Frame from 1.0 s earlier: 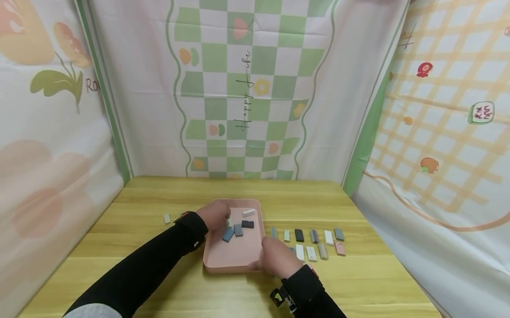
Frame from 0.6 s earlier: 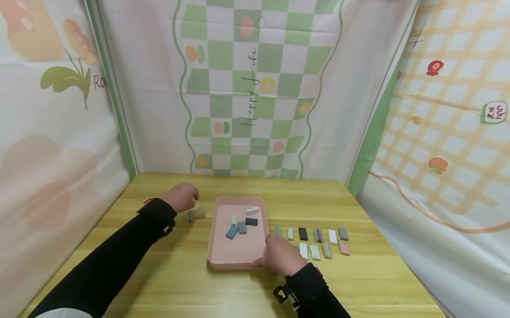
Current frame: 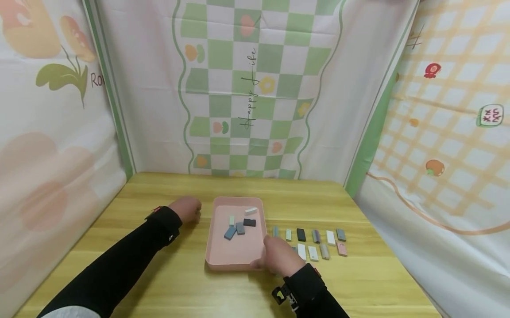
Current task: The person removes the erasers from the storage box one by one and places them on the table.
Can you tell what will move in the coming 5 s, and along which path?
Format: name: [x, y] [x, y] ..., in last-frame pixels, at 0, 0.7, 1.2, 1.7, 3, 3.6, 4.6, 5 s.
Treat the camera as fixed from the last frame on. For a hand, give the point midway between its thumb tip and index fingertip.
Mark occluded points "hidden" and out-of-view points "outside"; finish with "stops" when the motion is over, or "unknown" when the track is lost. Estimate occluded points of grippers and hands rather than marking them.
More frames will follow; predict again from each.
blue eraser: [229, 232] [229, 232] [229, 232] [229, 232] [223, 223] [204, 211] hidden hidden
left hand: [203, 218] [178, 203] [156, 214] [170, 205] [231, 229] [212, 216] [228, 212] [238, 225]

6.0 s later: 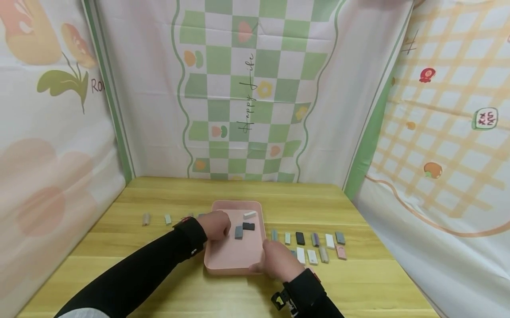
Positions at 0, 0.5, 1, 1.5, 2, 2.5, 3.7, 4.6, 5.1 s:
blue-gray eraser: [238, 232] [238, 232] [238, 232] [238, 232] [236, 236] [229, 233] [175, 232] hidden hidden
left hand: [230, 235] [205, 226] [197, 240] [223, 225] [246, 242] [238, 241] [185, 241] [254, 227] [256, 232]

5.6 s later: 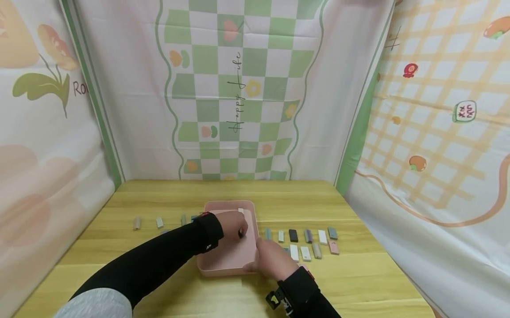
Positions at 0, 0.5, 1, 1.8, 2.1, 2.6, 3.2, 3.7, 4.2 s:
black eraser: [241, 232] [233, 221] [208, 210] [157, 217] [146, 222] [149, 230] [149, 233] stops
left hand: [246, 238] [236, 223] [217, 217] [158, 218] [153, 230] [154, 236] [153, 241] [155, 241] [160, 236]

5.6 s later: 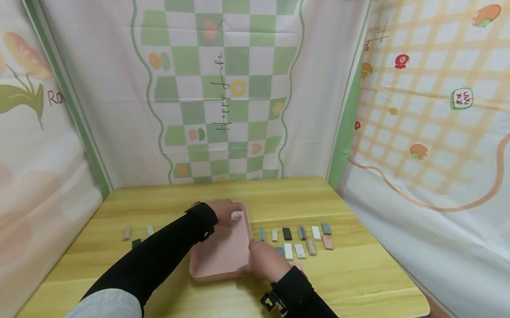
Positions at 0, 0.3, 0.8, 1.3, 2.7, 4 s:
white eraser: [235, 216] [239, 218] hidden hidden [123, 245] [116, 251]
left hand: [246, 218] [242, 225] [226, 252] [216, 276] [135, 253] [128, 257]

